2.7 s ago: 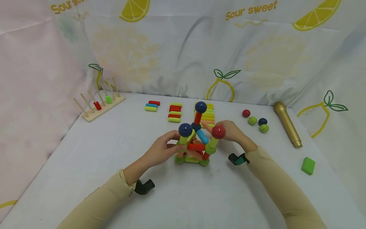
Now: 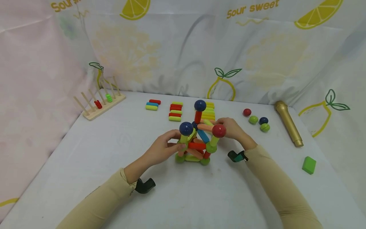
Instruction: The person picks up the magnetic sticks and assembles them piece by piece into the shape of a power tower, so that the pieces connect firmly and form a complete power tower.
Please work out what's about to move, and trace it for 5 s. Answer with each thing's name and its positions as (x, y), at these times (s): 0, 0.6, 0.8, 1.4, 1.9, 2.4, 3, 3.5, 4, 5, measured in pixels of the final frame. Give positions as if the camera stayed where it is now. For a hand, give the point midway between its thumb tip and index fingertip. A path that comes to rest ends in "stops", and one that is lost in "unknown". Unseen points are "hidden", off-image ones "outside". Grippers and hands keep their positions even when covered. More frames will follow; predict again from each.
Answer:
long peach magnetic stick: (205, 127) (205, 127) (205, 127) (205, 127) (205, 127) (205, 127) (205, 127) (205, 128) (200, 123) (192, 115)
long lime magnetic stick: hidden (211, 112) (203, 120) (197, 134) (196, 137) (200, 139) (200, 139) (200, 139) (202, 136) hidden
long peach magnetic stick: (209, 121) (209, 121) (209, 121) (209, 121) (209, 121) (209, 121) (209, 121) (211, 123) (225, 122) (212, 120)
left hand: (183, 141) (182, 140) (182, 140) (179, 139) (180, 139) (181, 140) (180, 142) (190, 131) (186, 131) (183, 137)
right hand: (213, 126) (209, 114) (200, 123) (196, 139) (196, 141) unknown

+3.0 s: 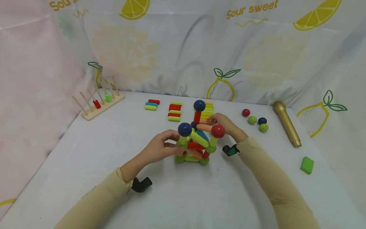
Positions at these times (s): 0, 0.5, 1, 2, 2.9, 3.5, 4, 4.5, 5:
dark blue magnetic ball: (185, 130) (185, 130) (189, 132) hidden hidden hidden (218, 123) stops
long peach magnetic stick: (204, 127) (204, 128) (200, 123) (192, 115) stops
long peach magnetic stick: (206, 122) (211, 124) (225, 123) (212, 120) (198, 128) (197, 131) stops
left hand: (179, 142) (190, 131) (186, 131) (182, 137) (179, 127) (181, 129) (181, 135) (167, 124) (149, 111)
right hand: (205, 126) (208, 127) (220, 127) (209, 125) (195, 129) (196, 128) (204, 140) stops

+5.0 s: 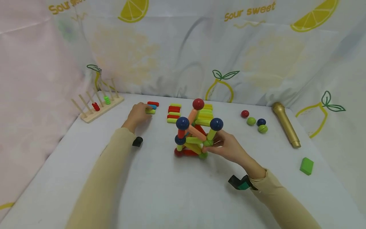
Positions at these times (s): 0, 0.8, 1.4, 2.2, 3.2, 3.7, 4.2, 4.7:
short lime magnetic stick: (150, 111) (182, 104) (209, 110) (207, 114) stops
short blue magnetic stick: (153, 107) hidden hidden hidden hidden (152, 107) (152, 112) (179, 100)
left hand: (148, 112) (181, 102) (208, 114) (183, 97) (176, 101) (149, 109) (147, 114) (174, 104)

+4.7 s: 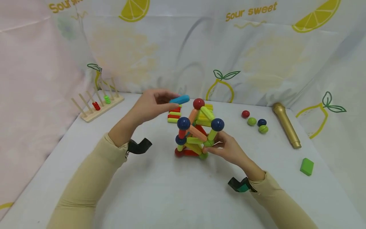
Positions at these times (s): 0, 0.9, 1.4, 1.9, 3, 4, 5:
short blue magnetic stick: (180, 100) (200, 125) stops
short red magnetic stick: (153, 103) (153, 103) (154, 104) (155, 107) (192, 112) stops
left hand: (175, 104) (182, 111) (153, 103) (151, 109) (190, 111) (178, 135) (170, 115)

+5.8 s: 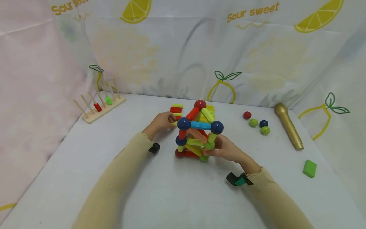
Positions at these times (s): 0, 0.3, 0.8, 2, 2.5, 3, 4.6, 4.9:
short lime magnetic stick: (174, 123) (178, 108) (203, 93) stops
short red magnetic stick: (178, 118) (178, 118) (178, 118) (170, 97) (220, 116) stops
short lime magnetic stick: (177, 114) (177, 114) (177, 114) (177, 114) (177, 114) (177, 114) (189, 112) (186, 113)
green magnetic ball: (265, 130) (265, 130) (265, 130) (265, 130) (265, 130) (265, 130) (265, 130) (257, 123)
left hand: (172, 123) (176, 108) (198, 95) (172, 101) (216, 120) unknown
right hand: (202, 149) (202, 149) (202, 149) (202, 148) (201, 146) (202, 148) (211, 141) unknown

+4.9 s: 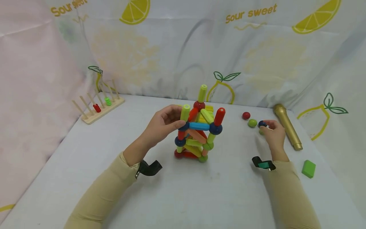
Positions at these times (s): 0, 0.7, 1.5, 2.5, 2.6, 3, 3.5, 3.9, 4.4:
green magnetic ball: (257, 124) (238, 106) (206, 79) stops
green magnetic ball: (252, 123) (252, 123) (252, 123) (229, 98) (223, 102) stops
dark blue magnetic ball: (262, 124) (262, 124) (262, 124) hidden hidden hidden (265, 128) (250, 104) (198, 92)

